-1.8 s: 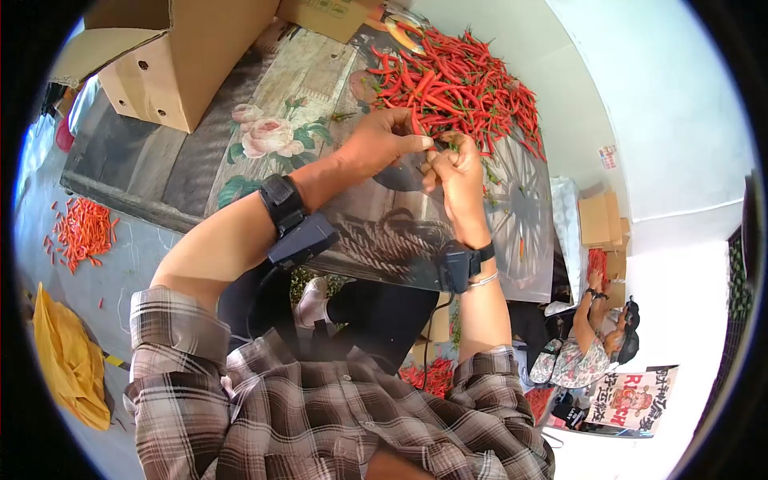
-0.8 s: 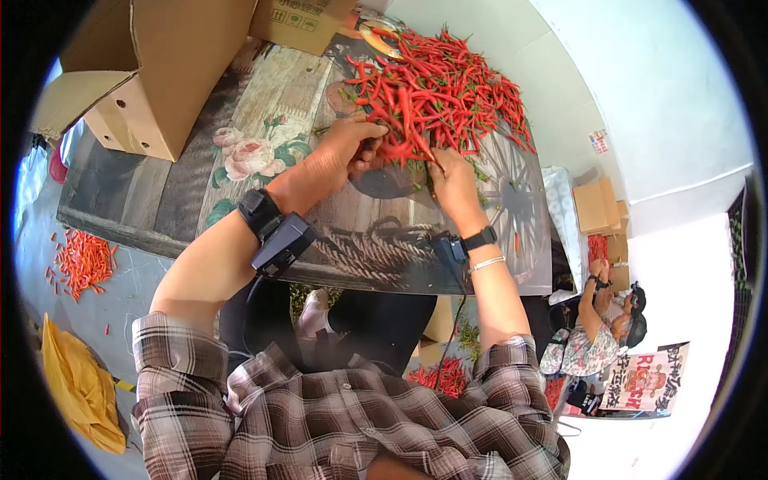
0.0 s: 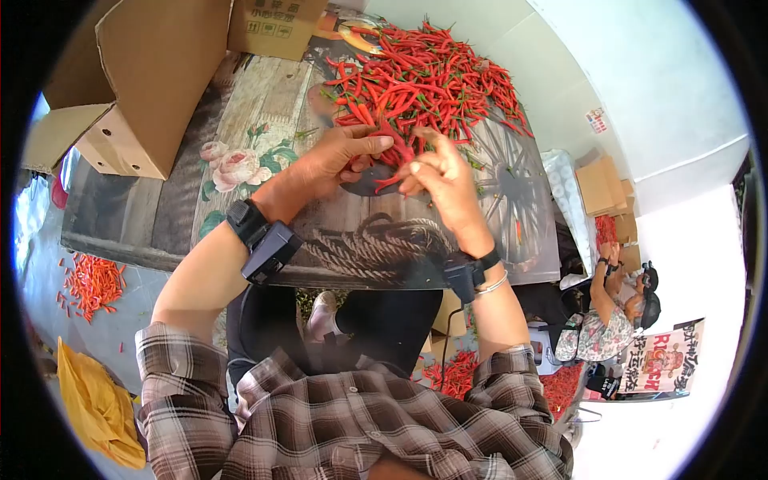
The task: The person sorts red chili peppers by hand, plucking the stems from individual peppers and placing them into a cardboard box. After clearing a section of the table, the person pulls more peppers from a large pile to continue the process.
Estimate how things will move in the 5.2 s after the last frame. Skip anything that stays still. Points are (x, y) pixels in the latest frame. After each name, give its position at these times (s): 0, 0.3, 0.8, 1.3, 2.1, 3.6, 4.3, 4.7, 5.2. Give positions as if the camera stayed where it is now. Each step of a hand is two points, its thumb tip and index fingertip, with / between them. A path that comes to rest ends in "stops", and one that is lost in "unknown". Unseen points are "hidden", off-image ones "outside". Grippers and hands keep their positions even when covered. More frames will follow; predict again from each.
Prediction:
bunch of red chili peppers: (382, 136) (373, 135) (349, 139) (352, 144) (356, 152) (351, 157) (364, 138) (367, 143) (366, 135)
left hand: (387, 143)/(386, 142) (386, 135)/(383, 137) (348, 102)/(364, 113) (371, 123)/(372, 122) (376, 129)/(378, 140) (369, 124)/(378, 136) (390, 146)/(383, 146) (379, 130)/(375, 138) (388, 134)/(378, 142)
right hand: (416, 163)/(418, 133) (406, 156)/(408, 126) (388, 121)/(392, 116) (439, 115)/(437, 112) (437, 125)/(435, 118) (418, 181)/(412, 165) (382, 163)/(386, 152) (397, 167)/(388, 160) (393, 165)/(393, 153)

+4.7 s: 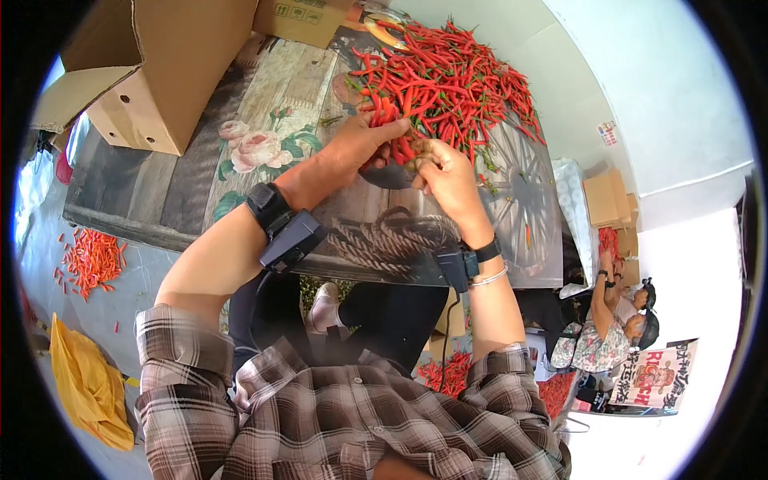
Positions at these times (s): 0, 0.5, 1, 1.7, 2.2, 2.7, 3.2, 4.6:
bunch of red chili peppers: (394, 136) (394, 127) (398, 130) (390, 116) (387, 128) (382, 137) (387, 125) (389, 142)
left hand: (408, 123)/(402, 131) (418, 128)/(406, 136) (428, 144)/(413, 145) (411, 117)/(400, 126) (391, 92)/(403, 104) (407, 113)/(410, 119) (408, 124)/(408, 126) (419, 148)/(418, 146)
right hand: (421, 162)/(412, 154) (416, 159)/(417, 147) (423, 152)/(422, 148) (413, 162)/(420, 169) (470, 154)/(473, 154) (450, 143)/(449, 136) (431, 134)/(434, 124) (432, 130)/(425, 129)

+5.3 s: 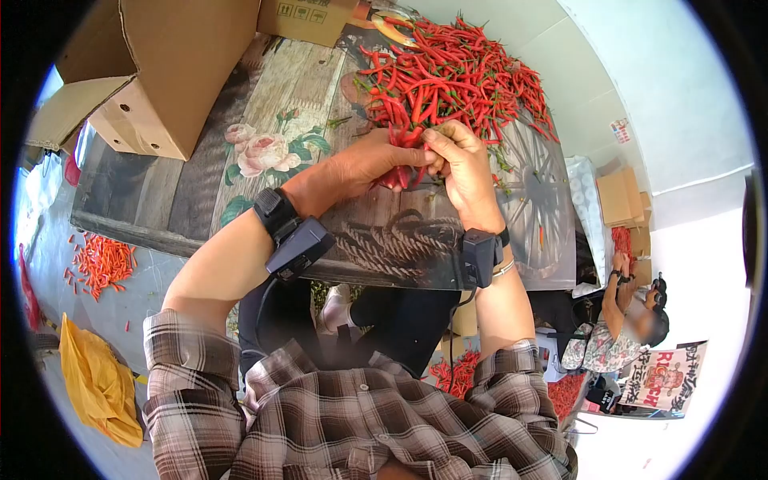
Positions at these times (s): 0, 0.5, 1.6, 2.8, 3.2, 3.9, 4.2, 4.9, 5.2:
bunch of red chili peppers: (403, 150) (385, 144) (399, 145) (408, 141) (413, 144) (405, 139) (402, 135) (409, 147) (379, 127)
left hand: (431, 156)/(433, 156) (400, 115)/(405, 127) (432, 149)/(422, 158) (434, 166)/(421, 164) (428, 171)/(421, 164) (422, 157)/(412, 156) (419, 148)/(409, 149) (436, 165)/(431, 162) (399, 91)/(402, 107)
right hand: (431, 133)/(433, 138) (467, 146)/(464, 128) (436, 134)/(443, 131) (463, 133)/(447, 137) (456, 156)/(449, 129) (436, 144)/(445, 142) (433, 136)/(441, 136) (469, 145)/(463, 149) (480, 159)/(482, 147)

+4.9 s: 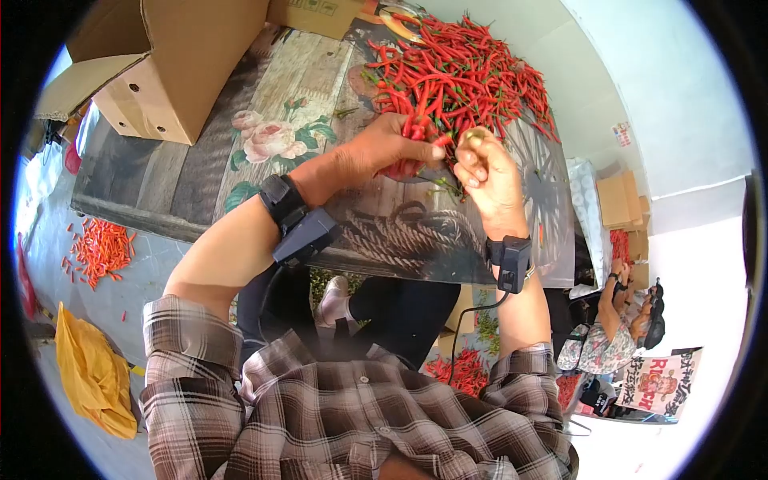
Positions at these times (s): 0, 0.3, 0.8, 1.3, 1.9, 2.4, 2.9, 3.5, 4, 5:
bunch of red chili peppers: (415, 138) (386, 118) (383, 120) (397, 131) (386, 124) (387, 123) (411, 139) (421, 140) (402, 130) hidden
left hand: (442, 157)/(436, 154) (407, 83)/(410, 99) (407, 96)/(408, 109) (425, 110)/(420, 119) (404, 89)/(411, 105) (412, 97)/(414, 109) (436, 145)/(433, 136) (432, 165)/(435, 150) (429, 119)/(427, 128) outside
right hand: (475, 139)/(468, 142) (483, 154)/(486, 142) (462, 153)/(462, 148) (435, 149)/(429, 144) (442, 153)/(440, 147) (453, 137)/(454, 130) (445, 119)/(444, 121) (471, 117)/(463, 124) (469, 192)/(470, 180) (491, 221)/(485, 218)

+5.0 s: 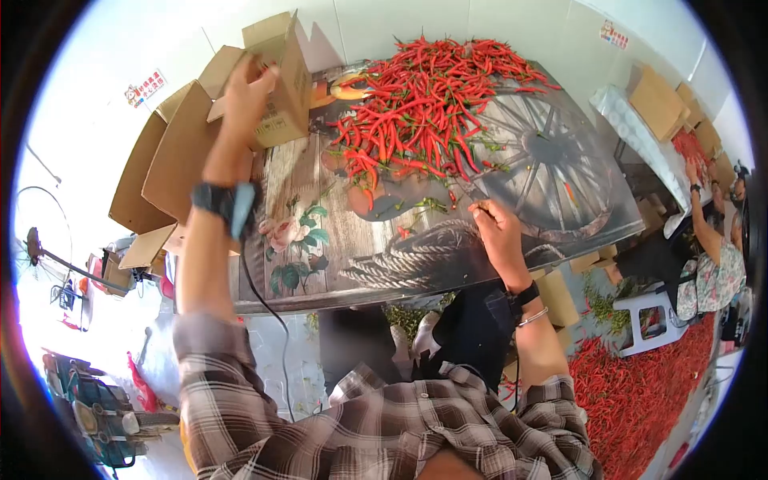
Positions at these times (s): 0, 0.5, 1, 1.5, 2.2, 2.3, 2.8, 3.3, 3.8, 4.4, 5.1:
clump of green chili stems: (430, 205) (430, 205) (402, 210) (388, 271) hidden hidden hidden hidden hidden hidden hidden
red chili pepper: (368, 197) (368, 197) (368, 197) (368, 197) (368, 197) (368, 197) (368, 197) (368, 197) (368, 197) (372, 197) (349, 198)
left hand: (276, 68)/(258, 56) (357, 267)/(352, 243) (356, 268)/(353, 254) (352, 269)/(349, 261) (349, 268)/(348, 259) (349, 268)/(349, 256) (347, 264)/(350, 250) (355, 265)/(361, 250) (353, 268)/(356, 255) (367, 202)/(365, 187) (342, 199)/(342, 193)
right hand: (478, 213)/(473, 213) (474, 188)/(471, 186) (401, 223)/(399, 205) (388, 298)/(385, 279) (388, 315)/(393, 309) (374, 269)/(384, 277) (355, 228)/(377, 246) (354, 231)/(372, 243) (359, 245)/(372, 249) (364, 240)/(374, 248) (368, 200)/(372, 216)

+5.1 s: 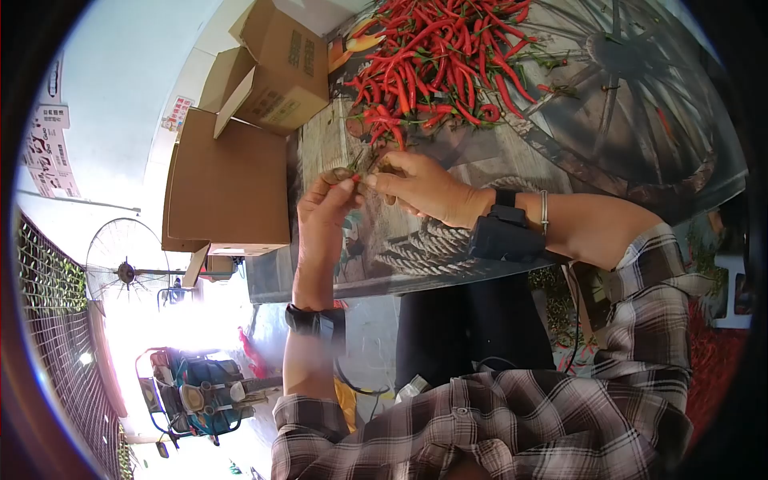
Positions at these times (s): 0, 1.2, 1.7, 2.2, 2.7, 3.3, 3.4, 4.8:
red chili pepper: (395, 133) (395, 133) (395, 133) (372, 146) (360, 169) (376, 192) (377, 200) hidden
red chili pepper: hidden hidden hidden hidden (366, 144) (366, 144) (366, 144) (346, 157)
left hand: (346, 184)/(349, 175) (313, 169)/(321, 173) (373, 132)/(374, 127) (362, 148)/(359, 147) (336, 153)/(342, 157) (367, 170)/(370, 177) (363, 169)/(369, 178) (341, 166)/(344, 171)
right hand: (372, 181)/(386, 196) (374, 199)/(388, 206) (380, 196)/(381, 195) (377, 193)/(379, 199) (375, 184)/(375, 175) (375, 194)/(383, 202) (375, 200)/(382, 205) (376, 190)/(381, 198)

